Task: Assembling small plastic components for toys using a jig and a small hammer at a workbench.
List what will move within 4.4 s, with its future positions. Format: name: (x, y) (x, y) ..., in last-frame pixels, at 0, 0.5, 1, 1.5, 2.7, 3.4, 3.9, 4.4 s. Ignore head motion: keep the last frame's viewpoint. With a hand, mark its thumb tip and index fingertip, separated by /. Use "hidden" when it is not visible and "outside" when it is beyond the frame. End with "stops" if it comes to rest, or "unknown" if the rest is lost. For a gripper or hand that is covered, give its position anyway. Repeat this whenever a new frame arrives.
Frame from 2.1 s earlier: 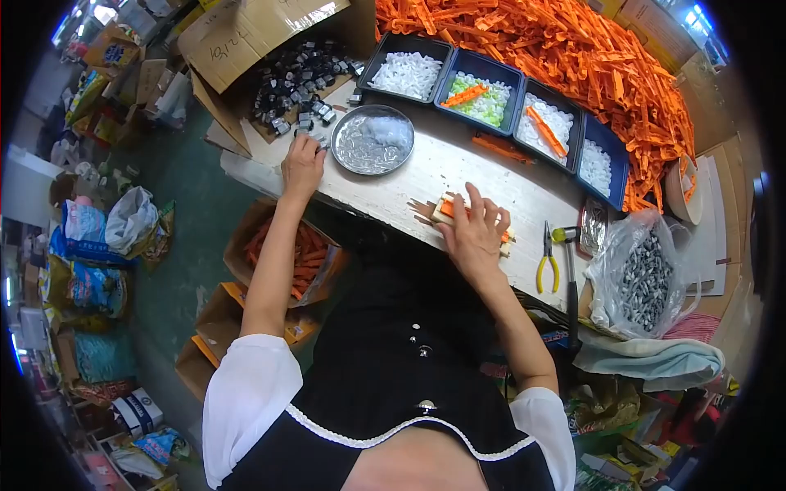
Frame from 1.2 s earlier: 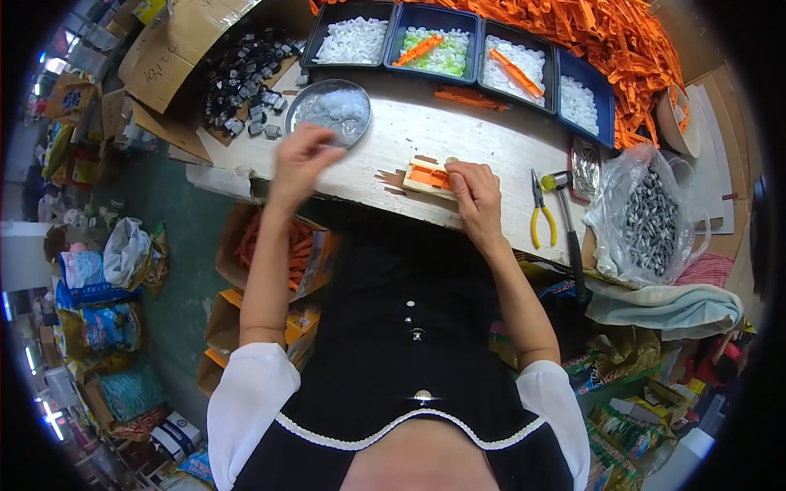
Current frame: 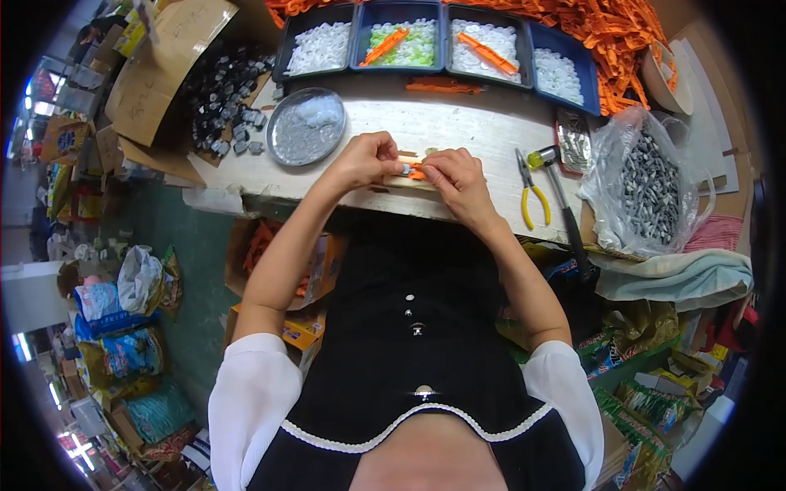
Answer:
small white plastic gear: hidden hidden hidden (411, 30) (434, 197) (422, 189) (414, 183) hidden
left hand: (405, 163)/(397, 157) (423, 57)/(410, 45) (419, 40)/(415, 36) (413, 32)/(406, 33) (430, 203)/(437, 184) (424, 201)/(427, 177) (413, 190)/(419, 174) (398, 163)/(400, 153)
right hand: (429, 170)/(430, 166) (573, 148)/(578, 146) (579, 139)/(576, 139) (574, 141)/(572, 138) (459, 192)/(447, 186) (442, 195)/(432, 189) (426, 186)/(427, 181) (429, 170)/(432, 168)

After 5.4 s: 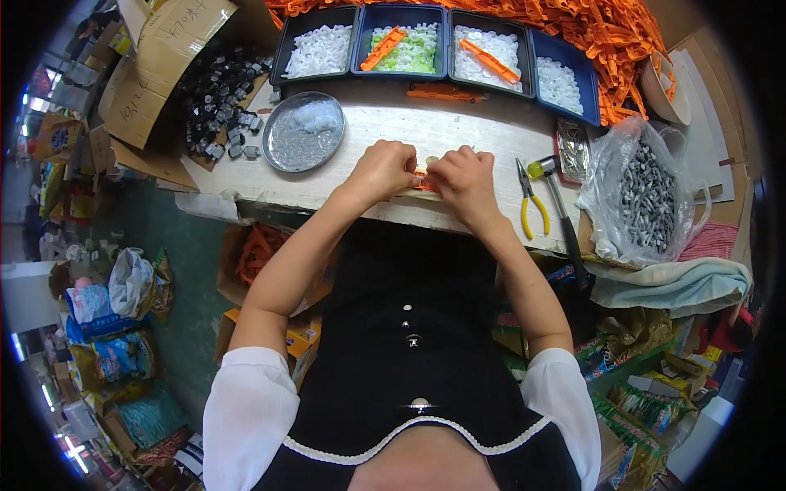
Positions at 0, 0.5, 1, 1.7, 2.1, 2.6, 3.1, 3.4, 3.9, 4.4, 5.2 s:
small white plastic gear: hidden hidden hidden (459, 178) (446, 199) (442, 204) (443, 207) (441, 204) (437, 198) (415, 183) hidden
left hand: (417, 182)/(408, 173) (466, 71)/(463, 70) (465, 56)/(464, 55) (458, 184)/(458, 188) (441, 200)/(444, 194) (436, 214)/(438, 206) (439, 216)/(440, 208) (434, 210)/(437, 207) (431, 195)/(434, 190) (420, 194)/(420, 178) (423, 189)/(421, 178)
right hand: (433, 178)/(435, 176) (496, 181)/(498, 178) (505, 175)/(506, 174) (469, 181)/(469, 176) (461, 186)/(456, 190) (449, 186)/(445, 194) (444, 189)/(443, 198) (438, 197)/(438, 202) (448, 201)/(449, 192) (438, 192)/(440, 190) (436, 192)/(434, 184)

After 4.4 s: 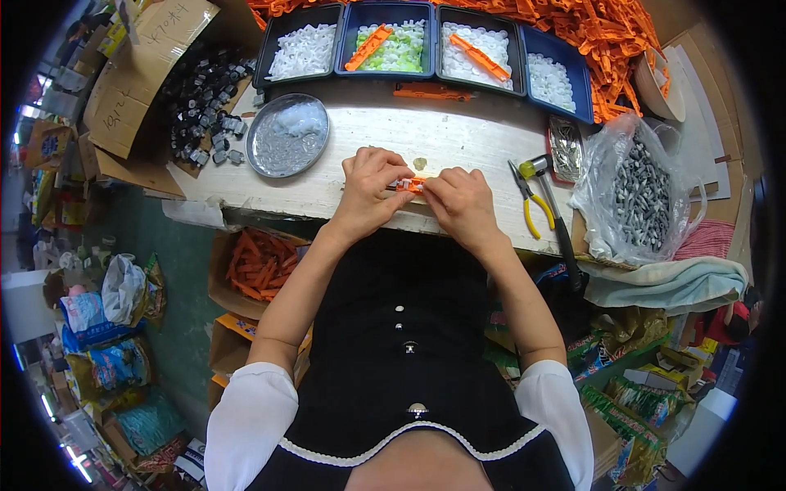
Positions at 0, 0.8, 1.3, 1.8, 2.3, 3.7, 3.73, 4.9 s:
small white plastic gear: hidden hidden hidden hidden (536, 122) (430, 196) (431, 196) hidden
left hand: (409, 196)/(409, 179) (412, 190)/(410, 178) (504, 133)/(497, 122) (532, 86)/(531, 86) (534, 120)/(533, 118) (421, 198)/(424, 190) (421, 198)/(425, 190) (413, 191)/(415, 186)
right hand: (428, 193)/(430, 190) (426, 193)/(423, 185) (557, 161)/(559, 156) (558, 160)/(560, 158) (555, 171)/(555, 165) (447, 194)/(437, 189) (448, 193)/(438, 187) (429, 189)/(431, 187)

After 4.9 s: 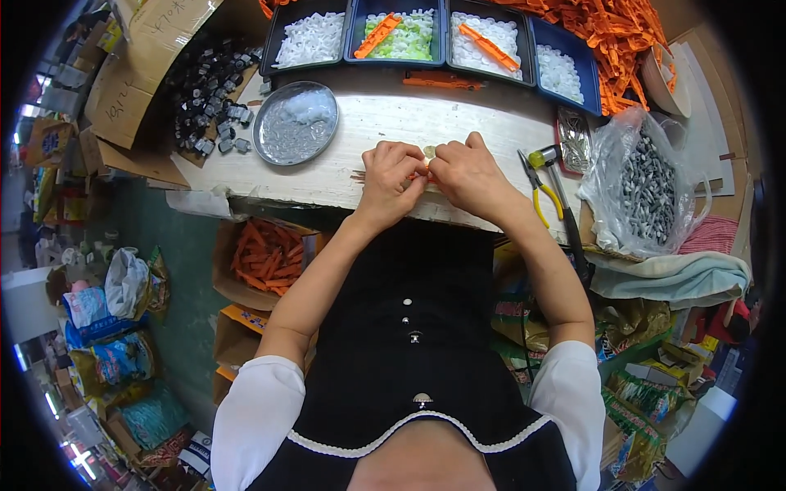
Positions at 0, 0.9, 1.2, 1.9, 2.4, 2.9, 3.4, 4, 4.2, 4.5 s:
gray plastic plunger rod: hidden hidden hidden hidden hidden hidden hidden (649, 194) (652, 197) (630, 164)
small white plastic peg: hidden hidden hidden hidden hidden (323, 17) (295, 66) hidden hidden hidden
left hand: (423, 179)/(425, 174) (424, 176)/(423, 169) (427, 178)/(427, 171) (429, 180)/(426, 177) (320, 27)/(316, 26) (319, 19)/(308, 23) (285, 62)/(281, 58) (282, 107)/(282, 104) (278, 106)/(280, 103) (291, 105)/(291, 96)
right hand: (439, 177)/(440, 176) (467, 162)/(466, 160) (511, 173)/(515, 170) (643, 200)/(649, 192) (635, 205)/(642, 196) (630, 190)/(636, 189) (629, 188)/(634, 178) (645, 189)/(652, 185) (649, 191)/(657, 186) (624, 173)/(633, 156)

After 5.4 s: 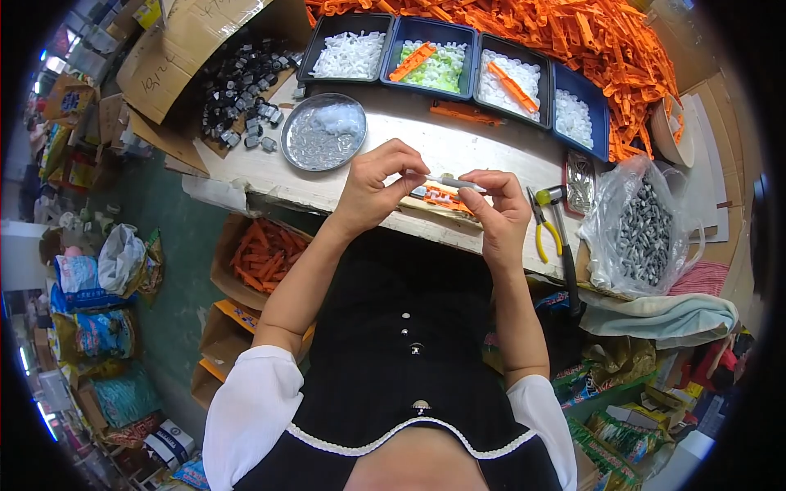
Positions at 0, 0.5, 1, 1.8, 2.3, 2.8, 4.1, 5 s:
gray plastic plunger rod: (459, 183) (464, 187) (460, 194) (478, 205) (471, 204) (467, 205) (468, 206) (467, 211)
left hand: (420, 180)/(425, 172) (422, 181)/(425, 174) (423, 191)/(429, 184) (440, 205)/(449, 194) (446, 203)/(447, 193) (446, 203)/(445, 195) (445, 203)/(444, 200) (438, 209)/(438, 203)
right hand: (464, 191)/(473, 184) (468, 197)/(478, 189) (464, 199)/(471, 194) (494, 209)/(491, 206) (486, 206)/(484, 205) (482, 205)/(479, 205) (480, 207)/(489, 209) (564, 82)/(564, 79)

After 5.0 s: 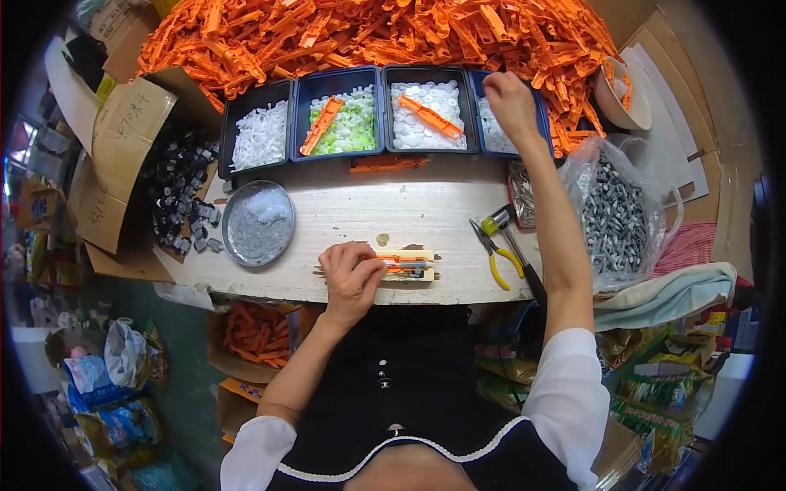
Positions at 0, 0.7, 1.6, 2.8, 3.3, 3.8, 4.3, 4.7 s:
small hammer with yellow head: (526, 264) (526, 264) (526, 264) (528, 263) (449, 285) (451, 275) (427, 294) (390, 281)
orange plastic cover shell: (430, 117) (414, 259) (374, 256) (395, 252) stops
left hand: (382, 270)/(380, 266) (388, 275)/(380, 249) (352, 267)/(338, 234) (350, 263)/(388, 255) (356, 264)/(389, 257) (353, 264)/(391, 255) (363, 255)/(381, 235) (365, 247)/(367, 218)
right hand: (485, 88)/(486, 84) (437, 261)/(432, 238) (379, 263)/(371, 244) (518, 238)/(521, 228) (446, 273)/(451, 269) (440, 269)/(452, 269) (427, 274)/(434, 274) (400, 267)/(401, 263)

